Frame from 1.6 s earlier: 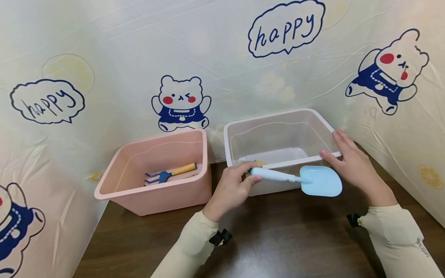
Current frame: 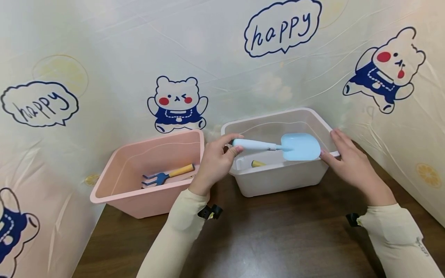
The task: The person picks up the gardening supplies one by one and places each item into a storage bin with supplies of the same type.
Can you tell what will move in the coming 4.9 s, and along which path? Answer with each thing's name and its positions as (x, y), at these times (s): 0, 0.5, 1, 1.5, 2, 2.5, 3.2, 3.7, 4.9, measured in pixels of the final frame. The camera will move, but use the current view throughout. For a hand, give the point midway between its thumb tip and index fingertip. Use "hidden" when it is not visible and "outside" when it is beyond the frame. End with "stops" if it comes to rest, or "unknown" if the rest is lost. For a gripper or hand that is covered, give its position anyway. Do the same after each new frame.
light blue toy shovel: (280, 147) (278, 140) (274, 135) (273, 126) (272, 119) (270, 117) (264, 114) (266, 110) (273, 155)
left hand: (238, 142) (237, 136) (236, 131) (234, 124) (235, 119) (234, 117) (229, 113) (231, 109) (247, 104)

